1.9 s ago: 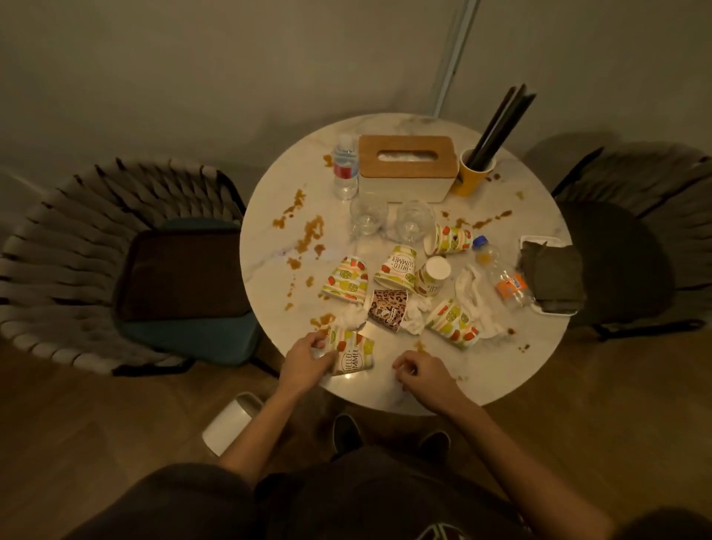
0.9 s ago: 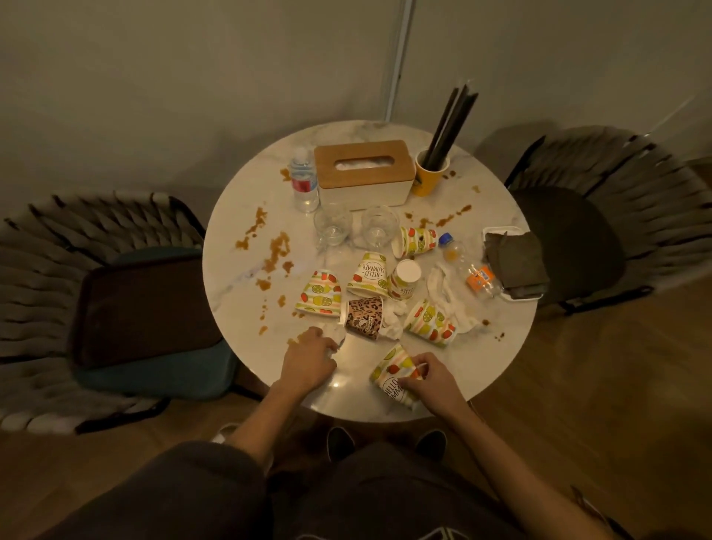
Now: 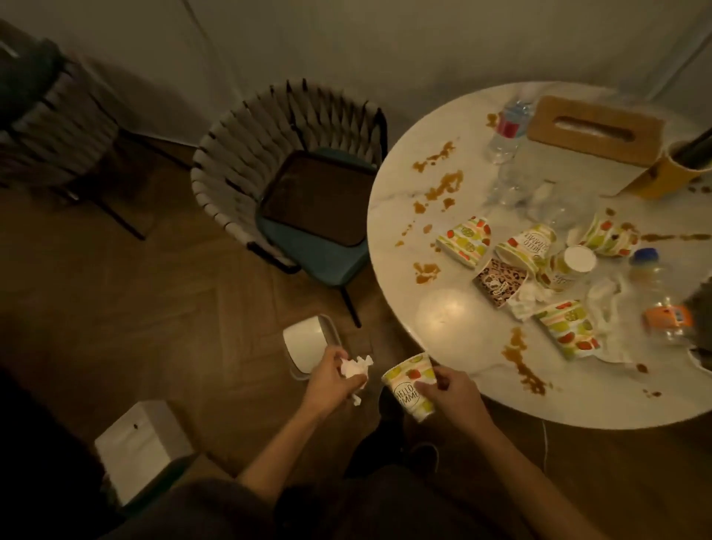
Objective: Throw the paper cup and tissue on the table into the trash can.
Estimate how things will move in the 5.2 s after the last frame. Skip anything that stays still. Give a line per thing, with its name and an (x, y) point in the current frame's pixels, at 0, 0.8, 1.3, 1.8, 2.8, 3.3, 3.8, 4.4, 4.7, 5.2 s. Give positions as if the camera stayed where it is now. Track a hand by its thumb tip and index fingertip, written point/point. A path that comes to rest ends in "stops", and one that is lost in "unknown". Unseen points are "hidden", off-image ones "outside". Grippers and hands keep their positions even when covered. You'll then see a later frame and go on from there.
fruit-print paper cup: (412, 386) (331, 371) (320, 351) (321, 353) hidden hidden hidden hidden hidden hidden
crumpled white tissue: (356, 370) (293, 373) (301, 356) (303, 350) hidden hidden hidden hidden hidden hidden
leopard-print paper cup: (501, 281) (501, 281) (501, 281) (501, 281) (501, 281) (501, 281) (501, 281) (501, 281) (493, 272) (484, 274)
left hand: (363, 379)/(350, 359) (297, 377)/(295, 371) (304, 362)/(303, 354) (309, 354)/(308, 347) (298, 357)/(303, 354) (330, 370)/(343, 369) (448, 381)/(467, 385) (473, 247)/(479, 245) (473, 235)/(475, 209) (477, 244)/(460, 232)
right hand: (417, 385)/(418, 377) (336, 379)/(333, 384) (320, 362)/(324, 362) (322, 360)/(317, 367) (318, 356)/(314, 357) (362, 388)/(364, 392) (511, 397)/(509, 395) (507, 298)/(514, 287) (483, 276)/(497, 261) (483, 282)/(488, 266)

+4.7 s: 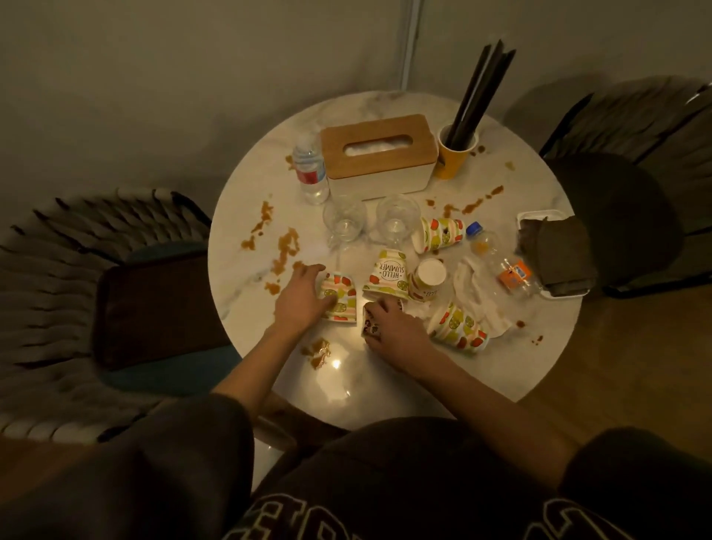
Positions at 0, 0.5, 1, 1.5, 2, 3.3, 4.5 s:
fruit-print paper cup: (338, 297) (331, 308) (317, 407) (303, 521) outside (257, 493) hidden
leopard-print paper cup: (373, 321) (366, 324) (380, 382) (340, 496) (266, 529) hidden hidden
left hand: (336, 297)/(323, 269) (344, 305)/(322, 298) (324, 403)/(299, 394) (302, 531)/(277, 520) outside (243, 494)/(241, 500) (245, 510)/(244, 505)
right hand: (366, 335)/(370, 309) (370, 336)/(365, 316) (376, 377)/(372, 339) (331, 490)/(325, 446) (256, 523)/(268, 503) (260, 463)/(265, 471) (261, 478)/(259, 482)

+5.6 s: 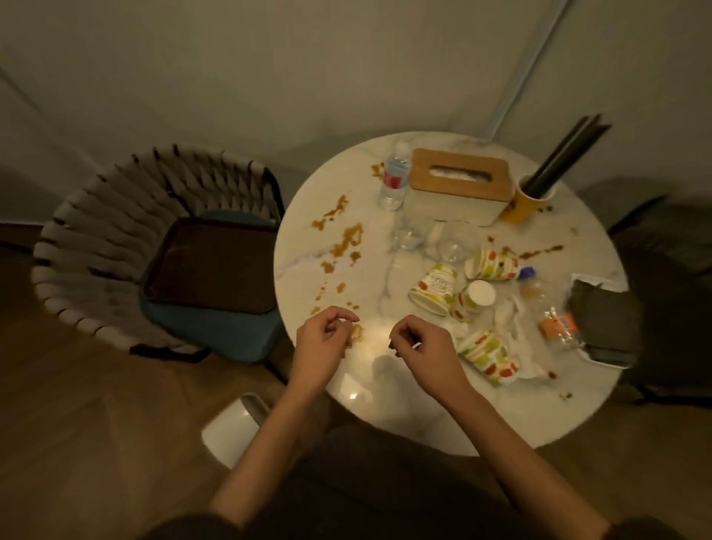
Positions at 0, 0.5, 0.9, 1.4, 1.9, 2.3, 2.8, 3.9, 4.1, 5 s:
fruit-print paper cup: (489, 356) (483, 353) (472, 357) (408, 368) (291, 433) (253, 472) (258, 457) hidden hidden hidden
crumpled white tissue: (457, 332) (442, 343) (430, 345) (360, 368) (238, 441) (198, 493) (236, 484) (252, 468) (258, 458) hidden
left hand: (344, 320)/(358, 322) (449, 354)/(452, 323) (441, 351)/(442, 336) (370, 373)/(366, 357) (225, 451)/(222, 439) (173, 497)/(173, 484) (219, 485)/(218, 479) (239, 469)/(234, 460) (231, 475)/(230, 464) (190, 466)/(197, 462)
right hand: (395, 338)/(391, 342) (488, 360)/(500, 337) (475, 365)/(491, 336) (411, 359)/(418, 336) (271, 428)/(280, 396) (228, 470)/(244, 450) (251, 447)/(257, 460) (241, 462)/(244, 461) (247, 455)/(251, 454) (213, 462)/(210, 463)

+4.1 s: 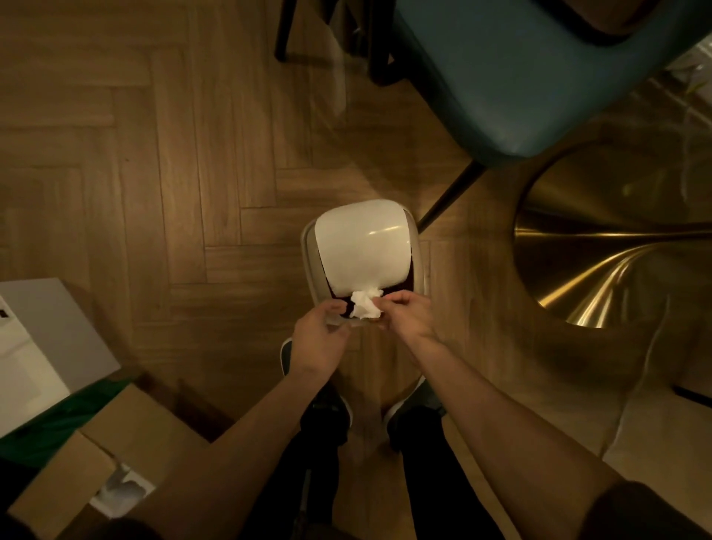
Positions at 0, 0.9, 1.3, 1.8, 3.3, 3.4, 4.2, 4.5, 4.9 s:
Hello Summer paper cup: hidden hidden hidden hidden hidden hidden hidden (356, 450) (321, 351)
fruit-print paper cup: outside outside outside outside hidden hidden hidden (542, 433) (415, 327)
white trash can swing lid: (363, 246) (381, 259) stops
left hand: (347, 323)/(349, 305) (373, 331)/(399, 334) unknown
right hand: (373, 302)/(377, 304) (391, 328)/(381, 324) outside unknown

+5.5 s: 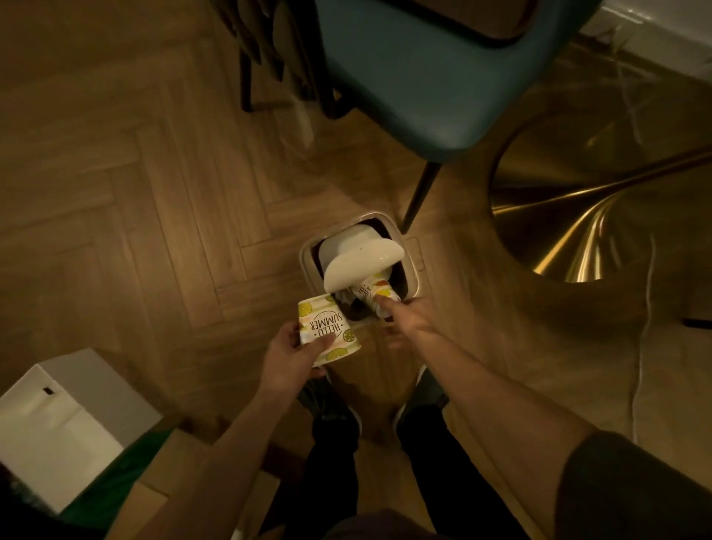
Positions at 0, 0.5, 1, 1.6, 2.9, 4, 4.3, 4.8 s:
Hello Summer paper cup: (327, 330) (335, 323) (353, 315) (380, 303) hidden hidden hidden hidden
white trash can swing lid: (363, 263) (354, 254) (357, 262) (352, 251) (483, 275) hidden hidden hidden
left hand: (330, 336)/(311, 323) (339, 331)/(323, 318) (354, 317)/(337, 308) (342, 321)/(342, 317) (521, 391)/(564, 383) unknown
right hand: (376, 297)/(392, 308) (357, 296)/(361, 303) (369, 326)/(367, 322) (396, 307)/(400, 307) (620, 368)/(587, 363) unknown

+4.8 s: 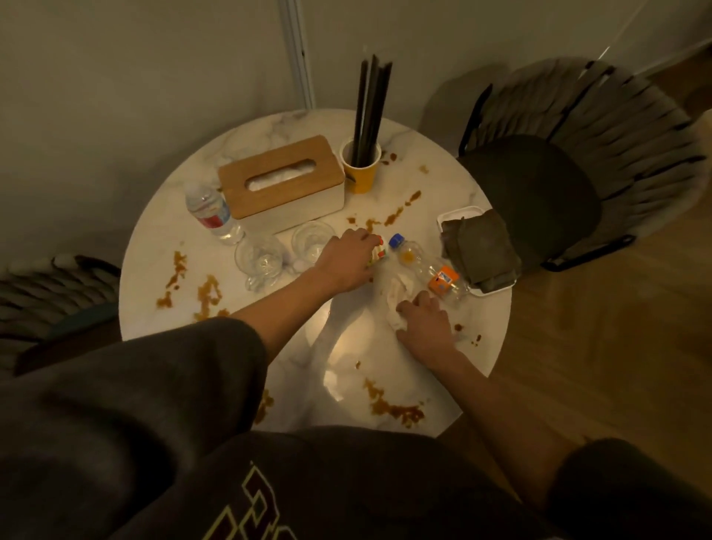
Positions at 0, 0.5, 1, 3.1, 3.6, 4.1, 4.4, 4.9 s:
fruit-print paper cup: (375, 251) (381, 260) (333, 341) (249, 528) (246, 510) hidden hidden hidden
long white tissue: (399, 298) (400, 308) (399, 312) (264, 526) (251, 519) (261, 514) (259, 513) (249, 526)
white trash can swing lid: hidden hidden hidden (209, 519) (229, 510) (223, 509) (211, 519) (200, 531)
left hand: (371, 267)/(377, 238) (381, 272)/(376, 237) (349, 352)/(323, 316) (237, 538)/(246, 532) (229, 517)/(233, 516) (236, 517)/(239, 511) outside/(227, 527) outside
right hand: (401, 326)/(399, 307) (405, 324)/(402, 315) (413, 328)/(403, 300) (257, 529)/(253, 530) (243, 525)/(239, 525) (256, 522)/(254, 521) (250, 521)/(249, 522) (238, 536)/(241, 526)

